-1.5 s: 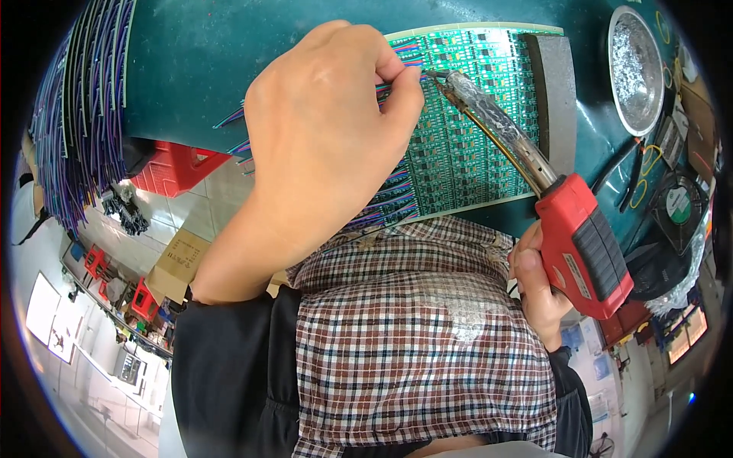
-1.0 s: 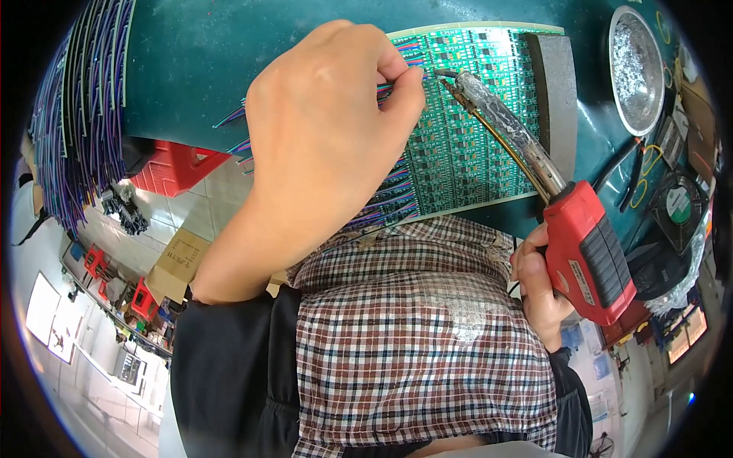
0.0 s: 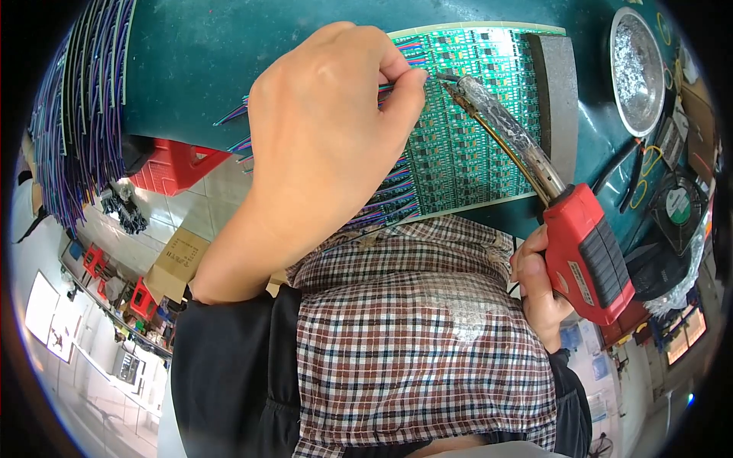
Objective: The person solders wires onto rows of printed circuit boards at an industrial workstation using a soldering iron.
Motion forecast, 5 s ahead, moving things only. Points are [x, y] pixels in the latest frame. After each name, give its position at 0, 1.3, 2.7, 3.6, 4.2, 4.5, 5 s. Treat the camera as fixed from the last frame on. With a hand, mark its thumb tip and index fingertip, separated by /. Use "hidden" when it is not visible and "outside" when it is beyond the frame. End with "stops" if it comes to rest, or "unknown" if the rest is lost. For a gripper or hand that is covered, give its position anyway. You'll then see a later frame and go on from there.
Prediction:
red soldering gun: [570, 212] [580, 211] [579, 217] [579, 169] [581, 161] [582, 158] [582, 170]
left hand: [410, 74]/[380, 78] [387, 17]/[356, 22] outside [359, 72]/[345, 65] [421, 144]/[395, 140] [428, 144]/[401, 139] [429, 135]/[395, 134]
right hand: [520, 256]/[534, 241] [522, 253]/[539, 227] [524, 255]/[539, 228] [533, 211]/[545, 191] [537, 205]/[547, 185] stops

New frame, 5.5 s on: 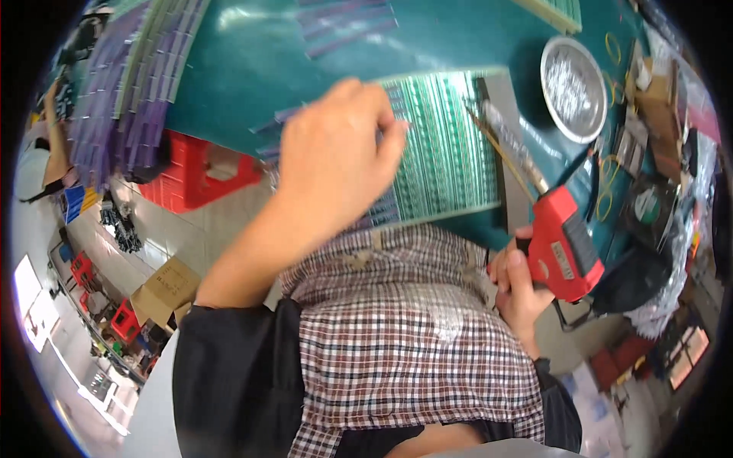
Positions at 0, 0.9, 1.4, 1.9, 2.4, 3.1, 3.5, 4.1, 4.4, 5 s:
red soldering gun: [554, 208] [531, 220] [532, 223] [540, 224] [535, 227] [538, 231] [535, 231] [538, 234] [534, 234] [541, 231]
right hand: [507, 248]/[515, 228] [488, 266]/[498, 243] [486, 266]/[497, 251] [490, 268]/[503, 259] [488, 268]/[501, 258] [491, 272]/[504, 255] [489, 272]/[503, 260] stops

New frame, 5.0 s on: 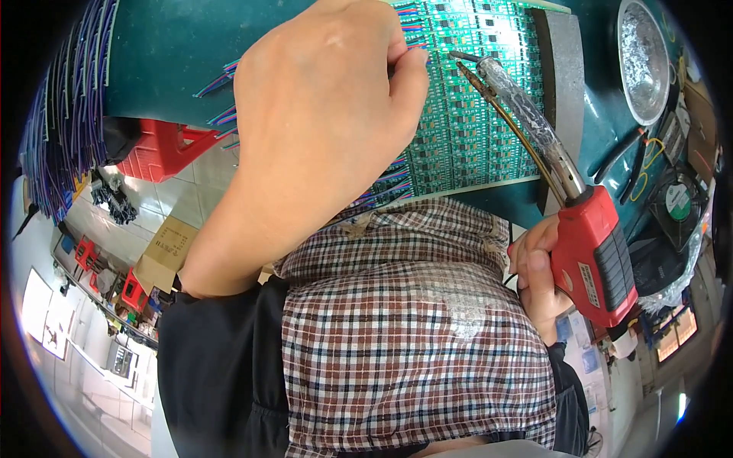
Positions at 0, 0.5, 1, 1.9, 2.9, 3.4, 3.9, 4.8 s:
red soldering gun: [585, 213] [583, 214] [583, 213] [564, 203] [564, 205] [571, 210] [581, 213] [562, 208]
multicolored ribbon wire: [392, 69] [367, 79] stops
left hand: [413, 62]/[378, 69] outside outside [412, 65]/[382, 71] stops
right hand: [522, 250]/[537, 239] [525, 250]/[537, 238] [524, 247]/[536, 236] [514, 246]/[524, 232] [514, 248]/[525, 234] [516, 252]/[529, 232] [517, 252]/[530, 236] [514, 250]/[526, 239]

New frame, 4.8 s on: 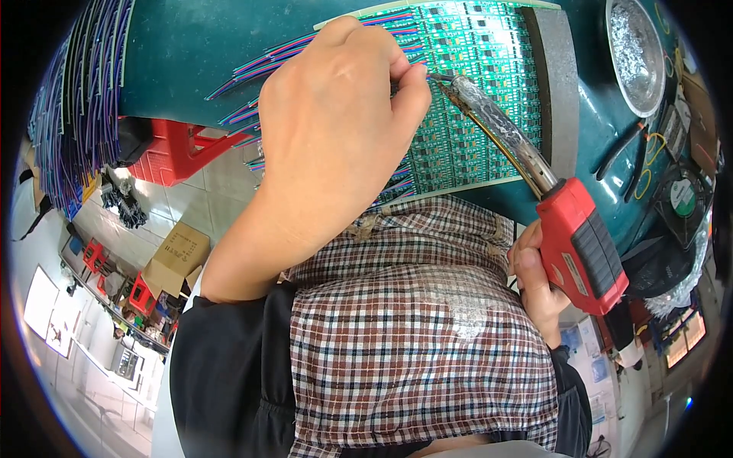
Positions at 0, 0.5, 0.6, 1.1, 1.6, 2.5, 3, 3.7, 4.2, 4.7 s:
red soldering gun: [564, 205] [568, 213] [568, 212] [564, 207] [579, 212] [579, 216] [580, 220] [559, 209] stops
multicolored ribbon wire: [394, 86] [394, 86] [394, 86] [391, 85] [388, 84] [349, 94] hidden hidden hidden hidden
multicolored ribbon wire: hidden hidden hidden hidden hidden outside [414, 58] [389, 97] stops

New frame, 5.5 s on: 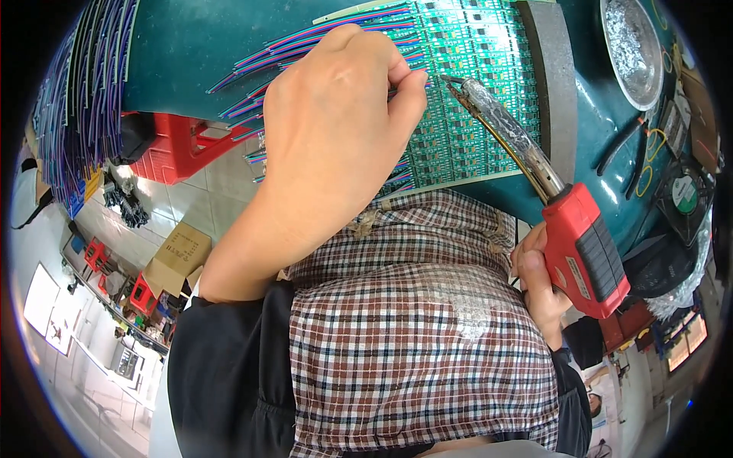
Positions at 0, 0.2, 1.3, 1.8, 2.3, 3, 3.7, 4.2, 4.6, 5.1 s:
red soldering gun: [569, 211] [565, 213] [560, 216] [558, 212] [563, 217] [606, 227] [671, 202] [630, 223] [596, 234] [557, 210]
multicolored ribbon wire: [392, 93] [393, 92] [395, 95] [395, 94] [395, 93] [394, 91] [349, 104] [349, 104] hidden hidden
multicolored ribbon wire: hidden hidden hidden hidden hidden hidden outside outside [381, 98] [392, 107]
right hand: [520, 252]/[529, 243] [517, 254]/[527, 246] [516, 253]/[526, 247] [518, 253]/[524, 250] [517, 253]/[527, 245] [546, 251]/[557, 247] [629, 215]/[639, 198] [578, 244]/[593, 219] [539, 264]/[559, 233] [509, 252]/[521, 230]

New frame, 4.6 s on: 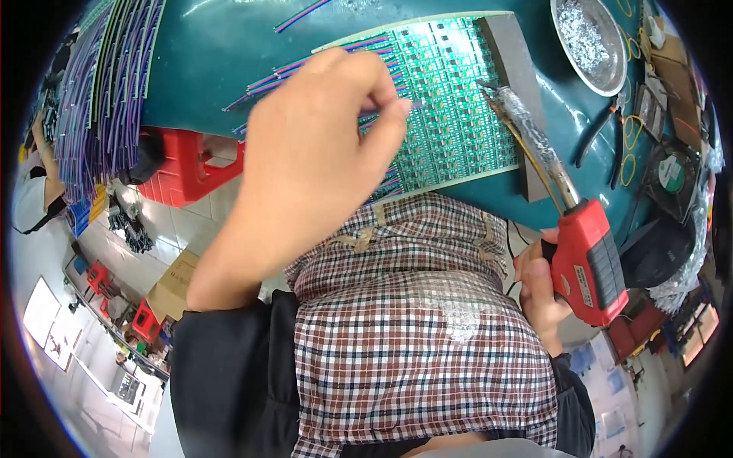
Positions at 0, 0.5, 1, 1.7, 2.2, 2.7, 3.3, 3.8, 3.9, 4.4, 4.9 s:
red soldering gun: [582, 223] [543, 209] [542, 207] [548, 212] [545, 210] [551, 214] [544, 212] [550, 218] [547, 215] [550, 219] [540, 218]
multicolored ribbon wire: [369, 112] [381, 123] [386, 119] [389, 116] [387, 117] stops
left hand: [390, 98]/[374, 96] [397, 107]/[377, 114] [399, 104]/[378, 115] [405, 106]/[383, 115] stops
right hand: [530, 259]/[546, 229] [501, 254]/[510, 232] [501, 250]/[508, 238] [505, 254]/[514, 237] [506, 252]/[515, 242] [507, 256]/[517, 240] [504, 254]/[514, 244] [506, 260]/[514, 241] [504, 259]/[513, 240] [507, 261]/[515, 242] [503, 259]/[509, 248]

